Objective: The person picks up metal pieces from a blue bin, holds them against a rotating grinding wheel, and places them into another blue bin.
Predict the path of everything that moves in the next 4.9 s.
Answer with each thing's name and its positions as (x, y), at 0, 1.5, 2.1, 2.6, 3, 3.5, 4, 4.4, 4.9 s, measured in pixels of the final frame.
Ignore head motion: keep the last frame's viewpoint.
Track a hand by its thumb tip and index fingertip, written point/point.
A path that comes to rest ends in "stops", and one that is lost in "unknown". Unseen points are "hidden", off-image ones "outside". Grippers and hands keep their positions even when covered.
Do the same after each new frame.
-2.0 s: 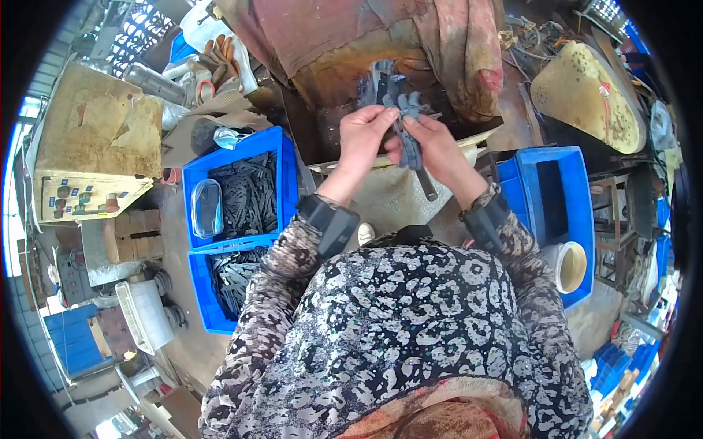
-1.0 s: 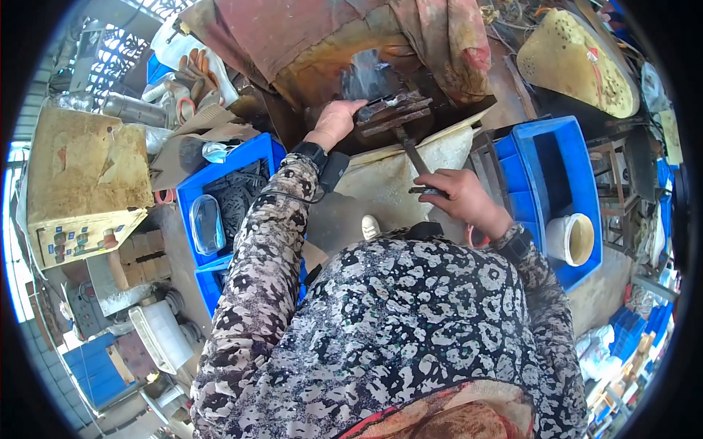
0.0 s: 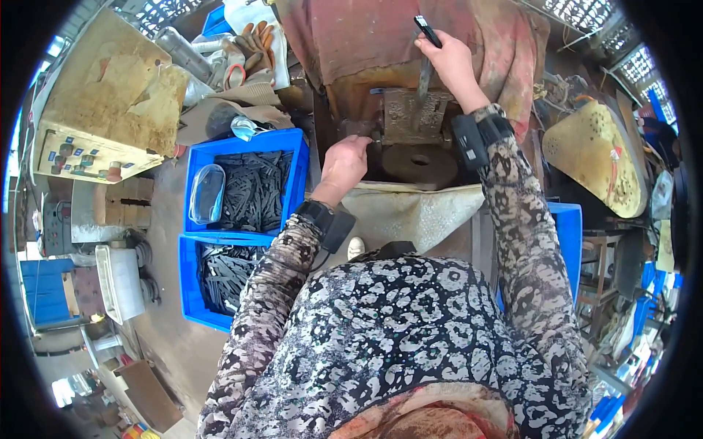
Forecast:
dark flat metal strip: (428, 32) (456, 166) (476, 172) (445, 164) (415, 147) (447, 158) (522, 206) (513, 205) hidden
hinged metal grinding fixture with lever handle: (418, 108) (415, 87) stops
left hand: (364, 147)/(369, 142) (447, 159)/(455, 161) (471, 163)/(475, 164) (448, 159)/(452, 159) (421, 146)/(425, 147) (438, 159)/(440, 150) (375, 140)/(377, 136) (359, 138)/(358, 133) (341, 156)/(351, 164)
right hand: (417, 40)/(425, 37) (447, 182)/(439, 172) (465, 188)/(462, 190) (440, 185)/(446, 185) (418, 167)/(416, 160) (444, 179)/(448, 171) (521, 203)/(519, 203) (519, 202)/(516, 203) (477, 138)/(467, 132)

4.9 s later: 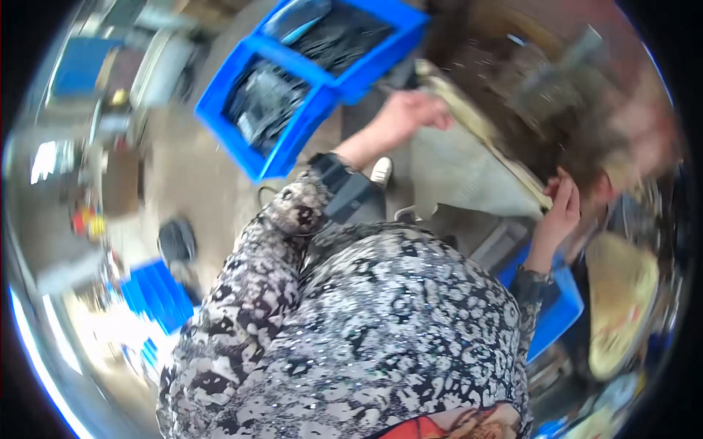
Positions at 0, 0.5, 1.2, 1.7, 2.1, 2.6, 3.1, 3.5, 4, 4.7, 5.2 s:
left hand: (443, 109)/(445, 123) (350, 62)/(416, 68) (444, 73)/(467, 97) (433, 83)/(449, 98) (452, 86)/(466, 102) (454, 84)/(469, 102) (485, 111)/(490, 123) (461, 97)/(467, 112) (465, 97)/(474, 114) (464, 80)/(481, 103) (457, 78)/(480, 100)
right hand: (567, 182)/(559, 170) (559, 98)/(502, 71) (584, 114)/(571, 108) (486, 124)/(478, 122) (499, 130)/(498, 125) (509, 131)/(509, 128) (504, 111)/(498, 104) (502, 129)/(504, 127) (508, 128)/(510, 124) (509, 127)/(506, 123) (512, 121)/(512, 116)

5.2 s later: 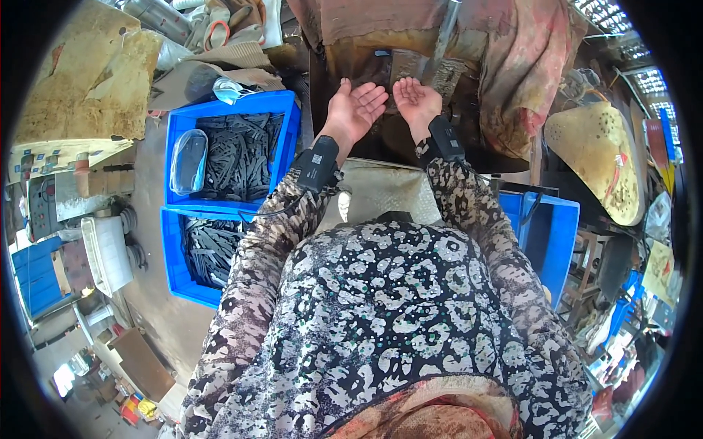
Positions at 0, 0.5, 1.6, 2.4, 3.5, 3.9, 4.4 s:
left hand: (342, 81)/(374, 86) (342, 87)/(364, 94) (371, 75)/(379, 81) (360, 101)/(369, 94) (221, 162)/(225, 154) (238, 172)/(240, 168) (237, 163)/(238, 162)
right hand: (417, 86)/(415, 81) (406, 91)/(405, 81) (375, 126)/(357, 91) (463, 59)/(400, 65) outside outside outside

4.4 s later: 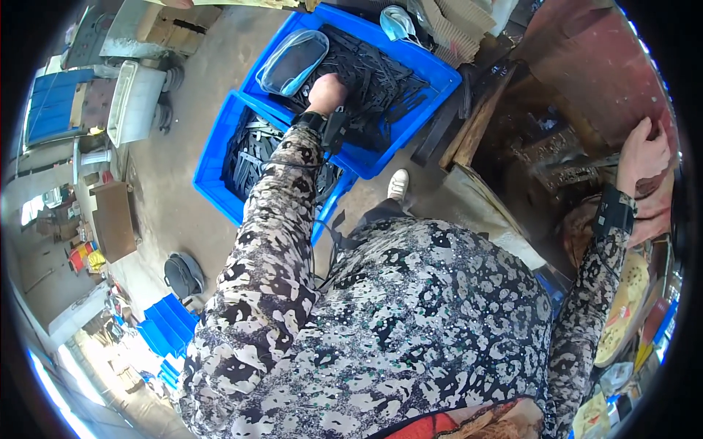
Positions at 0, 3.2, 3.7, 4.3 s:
dark flat metal strip: hidden hidden (281, 104) (515, 114)
left hand: (342, 87)/(341, 87) (257, 165)/(256, 158) (277, 128)/(278, 118) (482, 129)/(498, 130)
right hand: (647, 116)/(658, 120) (612, 65)/(615, 59) (622, 81)/(622, 79) (607, 69)/(606, 63)

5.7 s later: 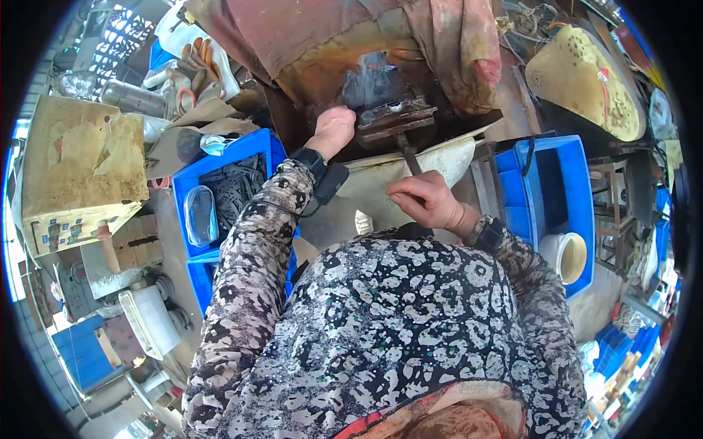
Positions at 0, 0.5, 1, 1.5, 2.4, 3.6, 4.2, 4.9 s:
dark flat metal strip: (386, 108) (386, 108) (389, 104) (426, 110) (409, 205) outside outside (449, 49)
dark flat metal strip: hidden hidden (365, 92) (358, 90) (363, 109) hidden hidden hidden
hinged metal grinding fixture with lever handle: (398, 126) (399, 132) (399, 132) (399, 132) (397, 131) hidden (366, 80) (366, 80)
left hand: (346, 121)/(350, 124) (349, 123)/(353, 124) (347, 119)/(346, 121) (339, 111)/(343, 85) (335, 119)/(354, 110) (242, 220)/(244, 214) (261, 207)/(261, 208) (246, 222)/(245, 221)
right hand: (396, 199)/(394, 194) (392, 123)/(389, 128) (385, 111)/(387, 115) (424, 116)/(412, 110) (408, 215)/(404, 195) (435, 7)/outside outside (442, 60)/(440, 60)

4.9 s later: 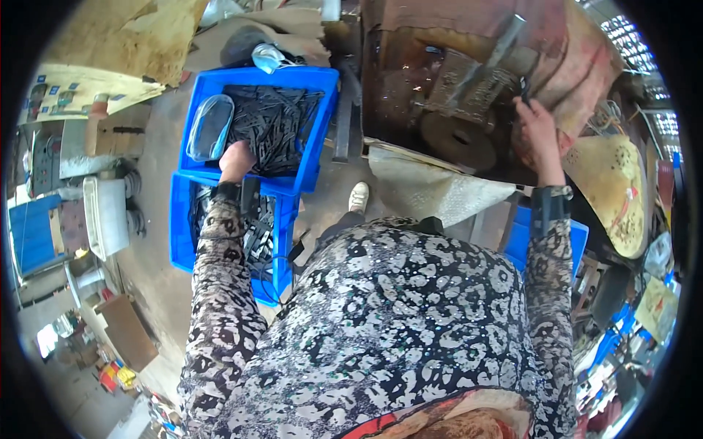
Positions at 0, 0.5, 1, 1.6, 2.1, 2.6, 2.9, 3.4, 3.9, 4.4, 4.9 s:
dark flat metal strip: (525, 93) (491, 125) (481, 118) (478, 114) (474, 112) (474, 112) (474, 113) (474, 113) (471, 116) (472, 115) hidden
dark flat metal strip: hidden (221, 130) (381, 61) (397, 84) (393, 82) stops
left hand: (248, 155)/(247, 153) (231, 154)/(227, 153) (361, 79)/(369, 77) (379, 96)/(380, 88) stops
right hand: (517, 100)/(514, 98) (486, 131)/(484, 133) (476, 125)/(477, 133) (475, 123)/(475, 130) stops

